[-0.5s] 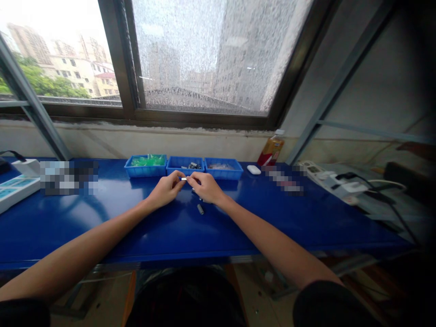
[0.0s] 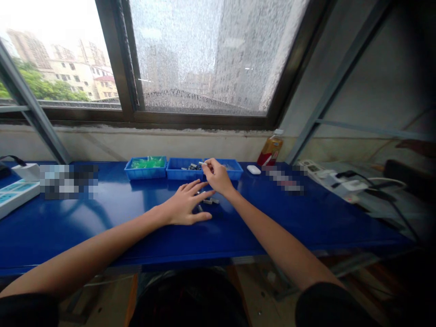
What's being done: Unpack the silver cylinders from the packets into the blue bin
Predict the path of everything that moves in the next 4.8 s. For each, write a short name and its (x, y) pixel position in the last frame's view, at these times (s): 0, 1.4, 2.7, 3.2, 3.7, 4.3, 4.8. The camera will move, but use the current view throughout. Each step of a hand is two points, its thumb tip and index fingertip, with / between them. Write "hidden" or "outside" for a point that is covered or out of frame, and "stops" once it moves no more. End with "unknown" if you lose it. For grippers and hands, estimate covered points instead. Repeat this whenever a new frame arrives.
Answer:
silver cylinder: hidden (190, 178) (198, 169) hidden hidden hidden hidden
silver cylinder: hidden hidden (184, 192) (182, 186) (185, 183) (188, 178) hidden
left hand: (208, 213)/(213, 191) (189, 183)/(189, 176) (181, 191)/(180, 193) (182, 180)/(179, 188) (183, 186)/(183, 184) stops
right hand: (201, 165)/(201, 168) (192, 174)/(193, 184) (199, 170)/(203, 172) (186, 187)/(187, 184) (186, 185)/(188, 187) (191, 177)/(193, 180) (192, 177)/(193, 173)

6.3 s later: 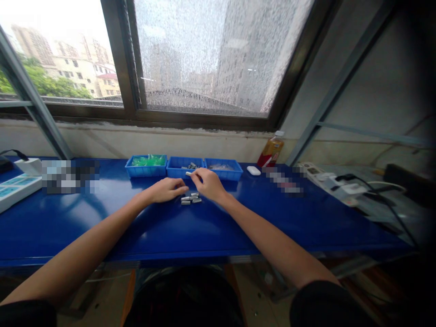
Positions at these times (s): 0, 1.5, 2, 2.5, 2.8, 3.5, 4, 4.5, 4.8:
silver cylinder: (185, 198) (185, 178) hidden hidden hidden hidden hidden hidden hidden
silver cylinder: (185, 203) (185, 203) (186, 203) (182, 185) (186, 179) (196, 164) hidden hidden hidden
silver cylinder: hidden hidden (197, 201) (197, 201) (197, 201) (195, 197) (189, 192) (185, 179) (187, 178)
left hand: (187, 189)/(184, 191) (184, 176)/(182, 184) (185, 209)/(185, 202) (181, 181)/(177, 190) (184, 183)/(183, 179) (199, 200)/(197, 192) (189, 196)/(188, 194) (184, 179)/(184, 180) (185, 178)/(184, 182)
right hand: (191, 174)/(193, 179) (185, 182)/(185, 177) (198, 167)/(201, 164) (184, 189)/(183, 185) (186, 180)/(187, 184) (196, 165)/(199, 164) (188, 178)/(189, 180) (187, 181)/(187, 183) (187, 180)/(187, 178)

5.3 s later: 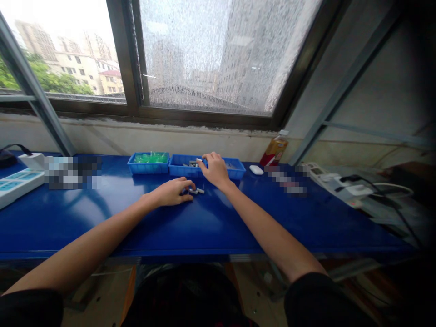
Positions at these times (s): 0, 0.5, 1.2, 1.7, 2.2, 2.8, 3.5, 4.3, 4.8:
blue plastic bin: (231, 168) (231, 168) (231, 168) (231, 168) (231, 168) (231, 168) (227, 168) (224, 168) (218, 170)
silver cylinder: (193, 192) (185, 179) (190, 176) (194, 168) hidden hidden hidden hidden hidden
silver cylinder: (200, 191) (200, 191) (200, 191) (200, 191) (187, 179) (189, 173) hidden hidden hidden
left hand: (192, 196)/(194, 190) (185, 183)/(185, 181) (189, 178)/(188, 179) (194, 183)/(195, 185) (187, 178)/(188, 179) (187, 173)/(188, 176) (187, 177)/(188, 166) (200, 189)/(191, 176) (184, 172)/(177, 170)
right hand: (199, 162)/(201, 161) (186, 181)/(187, 178) (192, 174)/(193, 181) (196, 168)/(200, 173) (190, 180)/(190, 178) (190, 177)/(190, 176) (200, 164)/(207, 164) (232, 166)/(235, 168) (229, 165)/(231, 167)

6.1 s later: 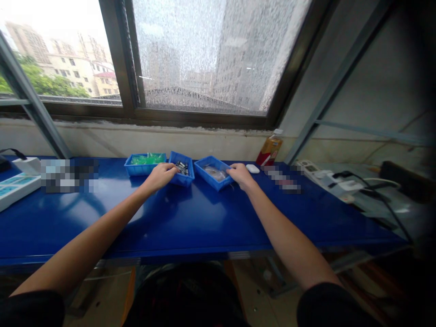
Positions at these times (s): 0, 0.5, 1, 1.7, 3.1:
blue plastic bin: (214, 173) (219, 172) (224, 171) (223, 167) (221, 164)
pile of clear packets: (215, 173) (220, 173) (224, 171) (223, 168) (226, 184)
right hand: (228, 172)/(226, 172) (233, 171)/(231, 170) (235, 167)/(236, 166) (231, 157)/(236, 159) (223, 167)/(224, 160)

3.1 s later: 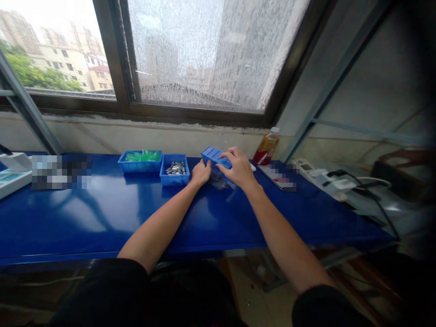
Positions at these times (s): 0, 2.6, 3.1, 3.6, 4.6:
blue plastic bin: (175, 170) (188, 172) (185, 170) (185, 170) (182, 169)
left hand: (211, 160)/(207, 163) (179, 160)/(182, 160) (176, 157)/(176, 157) (172, 159)/(185, 159) (163, 159)/(176, 160)
right hand: (219, 165)/(220, 157) (189, 159)/(191, 157) (191, 162)/(185, 161) (186, 165)/(183, 160) (189, 169)/(186, 160)

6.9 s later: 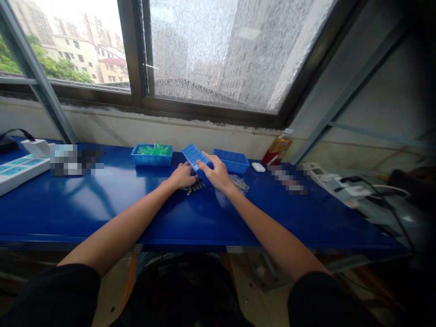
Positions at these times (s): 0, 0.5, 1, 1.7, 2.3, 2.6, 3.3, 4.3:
blue plastic bin: (198, 161) (210, 155) (218, 151) (210, 135) (195, 142) (195, 154) (195, 159) (195, 159)
right hand: (199, 161)/(200, 152) (219, 148)/(214, 148) unknown

